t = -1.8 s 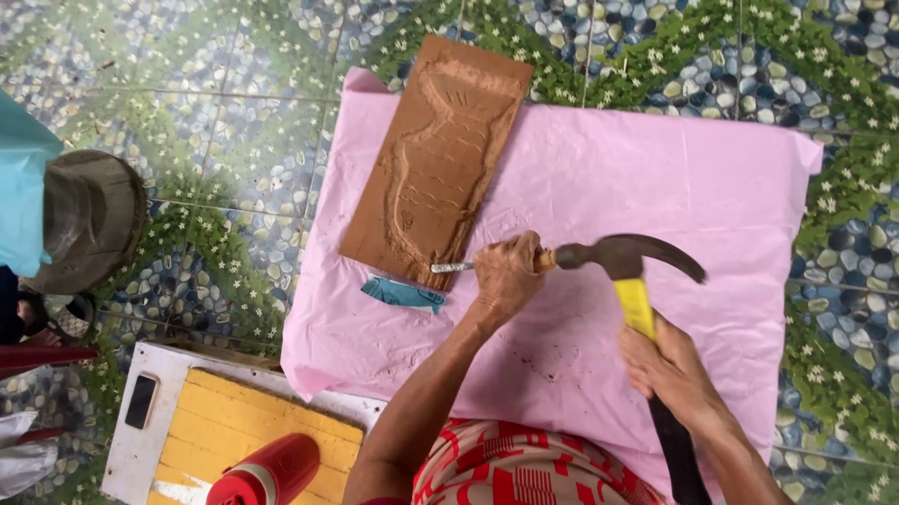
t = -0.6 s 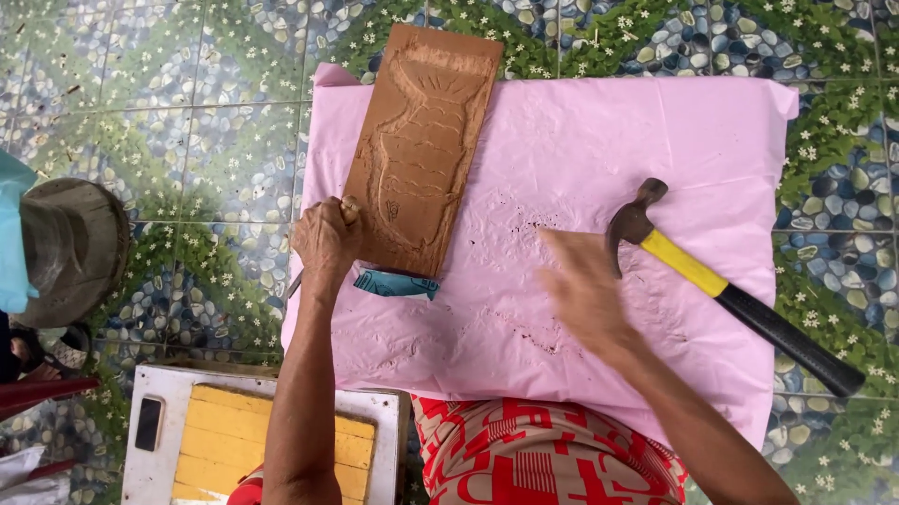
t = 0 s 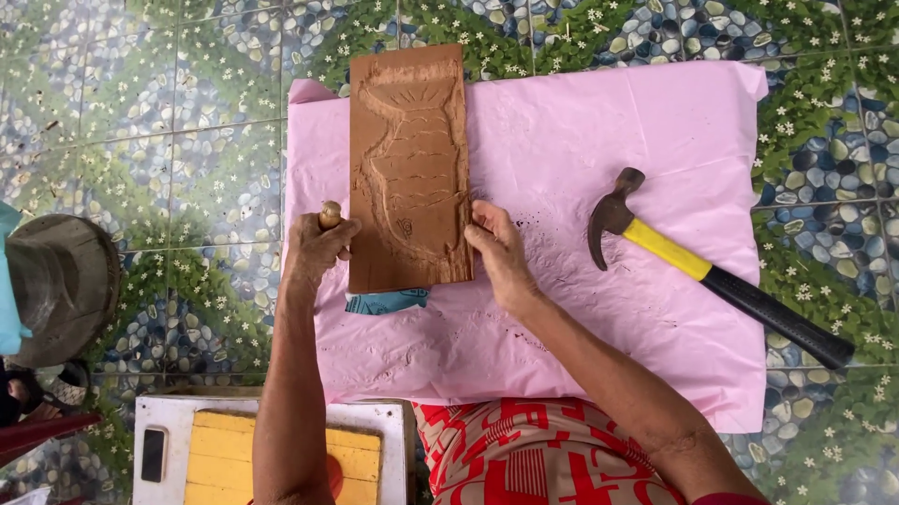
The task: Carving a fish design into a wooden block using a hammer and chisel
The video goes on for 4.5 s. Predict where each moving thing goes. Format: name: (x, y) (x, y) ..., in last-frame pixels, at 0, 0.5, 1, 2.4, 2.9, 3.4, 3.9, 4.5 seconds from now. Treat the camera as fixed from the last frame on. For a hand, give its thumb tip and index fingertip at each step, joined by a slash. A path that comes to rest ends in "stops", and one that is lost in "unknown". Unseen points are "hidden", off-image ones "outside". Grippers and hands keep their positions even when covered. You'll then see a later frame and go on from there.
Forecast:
wooden block with carved fish: (409, 168) (485, 180) stops
claw hammer with yellow and black handle: (695, 267) (695, 267) (695, 267) (695, 267) (700, 265) (841, 319) (862, 351) (830, 327)
chisel with wooden handle: (322, 234) (396, 252) (510, 282) (621, 307) (622, 302) (618, 288) (617, 279) (609, 270)
left hand: (355, 224)/(351, 234) (427, 249)/(418, 260) (560, 279)/(547, 273) (677, 306)/(659, 303) (685, 301)/(655, 301) (671, 263)/(646, 287) (664, 253)/(644, 275) (652, 248)/(644, 255)
right hand: (466, 227)/(476, 203) (525, 246)/(536, 222) (600, 271)/(595, 244) (639, 251)/(662, 230) (642, 251)/(663, 229) (827, 312)/(803, 315) (838, 349)/(813, 344) (819, 319)/(805, 322)

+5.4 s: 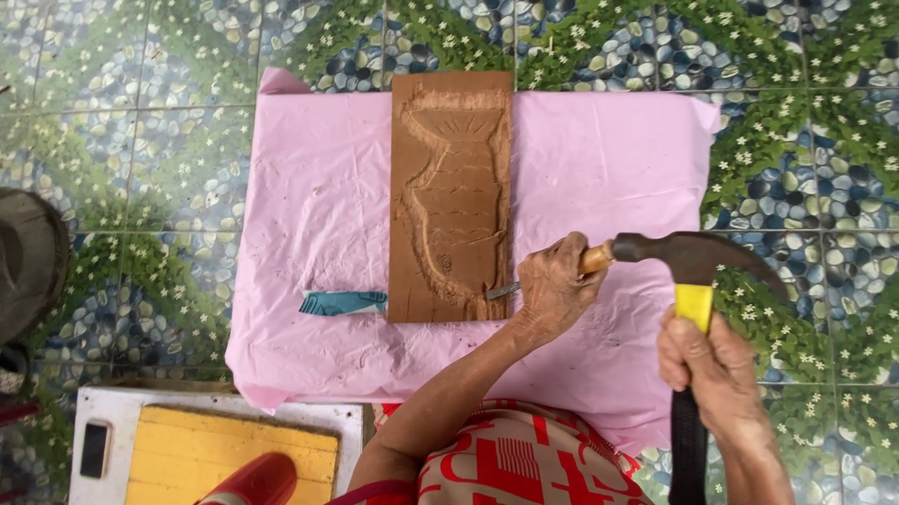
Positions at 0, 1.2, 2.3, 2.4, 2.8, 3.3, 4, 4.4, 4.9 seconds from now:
claw hammer with yellow and black handle: (691, 337) (705, 348) (689, 335) (704, 325) (713, 322) (732, 305) (722, 301) (723, 308) (664, 333)
chisel with wooden handle: (552, 272) (557, 278) (544, 278) (546, 277) (540, 278) (535, 274) (523, 277) (521, 277) (514, 274)
left hand: (592, 264)/(580, 257) (605, 271)/(584, 260) (573, 276)/(572, 261) (572, 275)/(572, 261) (571, 272)/(570, 258) (557, 275)/(560, 255) (541, 265)/(539, 261) (543, 267)/(538, 262) (545, 249)/(530, 257)
right hand: (683, 325)/(670, 330) (702, 339)/(678, 339) (692, 314)/(684, 323) (695, 312)/(681, 321) (703, 309)/(691, 321) (718, 298)/(697, 306) (713, 294)/(694, 306) (702, 308)/(694, 317) (651, 323)/(644, 328)

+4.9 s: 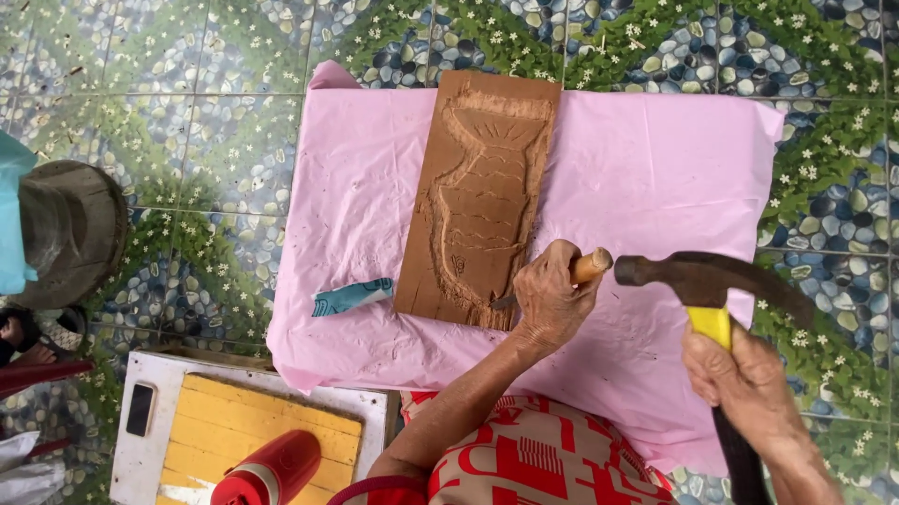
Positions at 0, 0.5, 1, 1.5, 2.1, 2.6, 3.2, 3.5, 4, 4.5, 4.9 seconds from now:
claw hammer with yellow and black handle: (718, 359) (756, 343) (712, 367) (715, 374) (706, 367) (696, 376) (703, 370) (745, 365) (722, 366) (683, 353) (682, 339)
chisel with wooden handle: (555, 282) (556, 288) (553, 291) (550, 294) (546, 295) (537, 296) (534, 299) (532, 301) (526, 320) (424, 396) (330, 371)
left hand: (589, 259)/(572, 266) (597, 271)/(580, 272) (592, 277)/(580, 276) (591, 282)/(579, 280) (579, 298)/(576, 283) (572, 293)/(568, 282) (567, 295)/(563, 285) (573, 298)/(566, 287) (574, 300)/(562, 302) (469, 408)/(462, 360) (371, 333)/(362, 316)
right hand: (700, 346)/(691, 350) (729, 338)/(718, 339) (705, 353)/(697, 353) (695, 357)/(686, 364) (702, 350)/(693, 366) (682, 355)/(676, 374) (691, 347)/(684, 364) (721, 348)/(713, 380) (702, 346)/(701, 364) (658, 328)/(659, 339) (660, 313)/(659, 325)

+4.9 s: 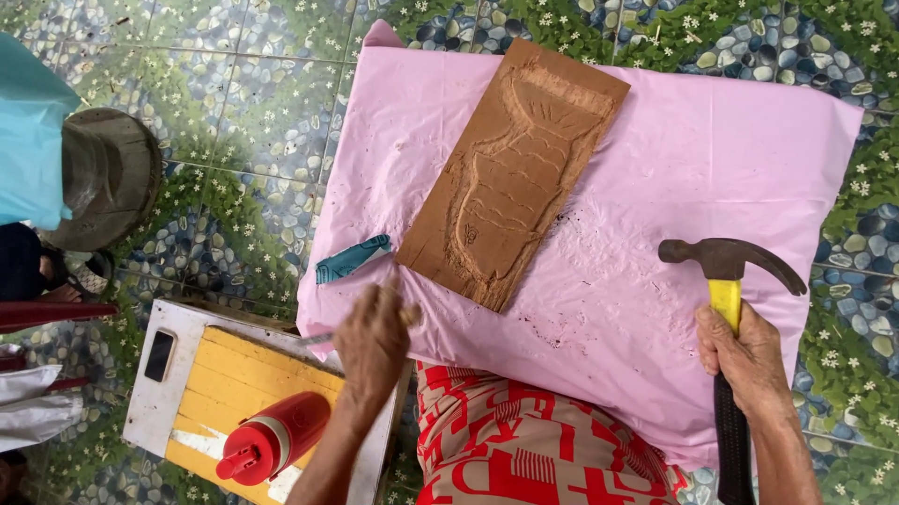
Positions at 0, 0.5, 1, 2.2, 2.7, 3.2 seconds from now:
wooden block with carved fish: (513, 173) (513, 173) (513, 173) (583, 157) (608, 146) (614, 145)
claw hammer with yellow and black handle: (726, 337) (751, 324) (750, 312) (761, 314) stops
chisel with wooden handle: (362, 328) (327, 281) (348, 260) (466, 224) (483, 214) (492, 213)
small teal packet: (353, 258) (374, 248) (392, 231) (544, 206) (579, 188) (589, 180)
left hand: (405, 297)/(398, 279) (368, 266)/(353, 244) (385, 249)/(375, 251) (505, 230)/(495, 227) (525, 206)/(515, 207) (530, 208)/(530, 184)
right hand: (705, 308)/(701, 321) (699, 277)/(727, 263) (682, 265)/(719, 251) (607, 213)/(612, 210) (624, 245)/(650, 214) (712, 293)/(750, 265)

